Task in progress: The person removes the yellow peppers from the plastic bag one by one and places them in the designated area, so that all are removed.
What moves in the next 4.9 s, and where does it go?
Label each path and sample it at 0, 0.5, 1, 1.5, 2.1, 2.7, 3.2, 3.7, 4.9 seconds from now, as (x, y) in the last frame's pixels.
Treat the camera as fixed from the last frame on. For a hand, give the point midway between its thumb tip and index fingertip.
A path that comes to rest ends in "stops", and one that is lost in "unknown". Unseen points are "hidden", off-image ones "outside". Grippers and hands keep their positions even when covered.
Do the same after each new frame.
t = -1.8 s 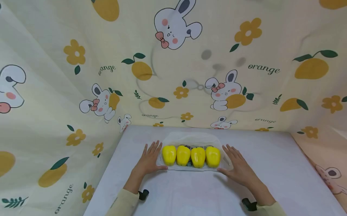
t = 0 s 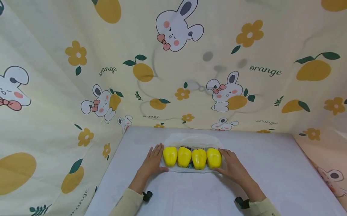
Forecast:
yellow bell pepper: (214, 158) (215, 159) (216, 157) (219, 155) (226, 151) (231, 148) (233, 144) stops
right hand: (219, 159) (220, 160) (222, 158) (225, 156) (231, 152) (236, 148) (239, 144) stops

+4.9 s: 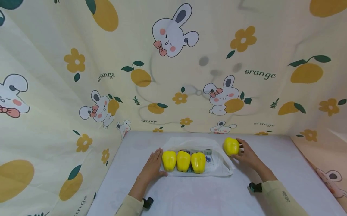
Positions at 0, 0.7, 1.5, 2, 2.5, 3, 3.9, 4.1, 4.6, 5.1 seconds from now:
right hand: (236, 147) (238, 148) (237, 147) (232, 148) (225, 152) (218, 157) (208, 161) (206, 162) (204, 161) (203, 162)

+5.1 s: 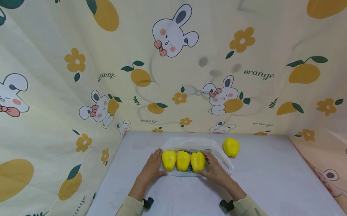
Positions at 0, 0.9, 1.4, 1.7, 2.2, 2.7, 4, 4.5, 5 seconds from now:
yellow bell pepper: (198, 162) (199, 162) (202, 161) (204, 160) (210, 158) (216, 156) (236, 150) (243, 149) (248, 148)
right hand: (203, 161) (203, 161) (206, 160) (209, 159) (215, 158) (221, 156) (240, 150) (248, 148) (252, 148)

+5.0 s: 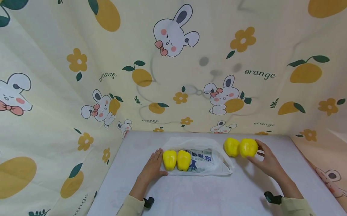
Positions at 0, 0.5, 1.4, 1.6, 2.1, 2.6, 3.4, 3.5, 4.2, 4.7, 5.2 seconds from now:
right hand: (253, 148) (255, 149) (253, 149) (253, 149) (253, 149) (253, 148) (247, 148) (245, 148) (231, 152) (222, 156) (215, 158)

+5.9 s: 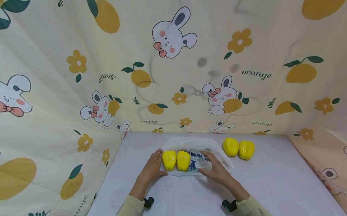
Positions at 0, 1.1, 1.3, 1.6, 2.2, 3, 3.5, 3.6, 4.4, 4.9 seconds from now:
yellow bell pepper: (183, 161) (183, 161) (183, 161) (183, 160) (184, 160) (184, 160) (185, 161) (185, 161) (190, 161) (195, 160)
right hand: (202, 160) (190, 161) (190, 161) (189, 161) (189, 160) (188, 160) (190, 160) (190, 160) (195, 160) (200, 160)

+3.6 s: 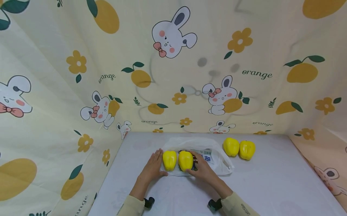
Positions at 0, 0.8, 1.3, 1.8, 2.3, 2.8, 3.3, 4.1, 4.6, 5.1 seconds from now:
yellow bell pepper: (185, 161) (191, 161) (196, 160) (202, 159) (209, 157) (217, 154) (227, 152) (245, 148) (251, 147) (259, 145)
right hand: (190, 160) (195, 160) (200, 160) (207, 159) (214, 157) (223, 155) (232, 153) (250, 149) (256, 147) (263, 146)

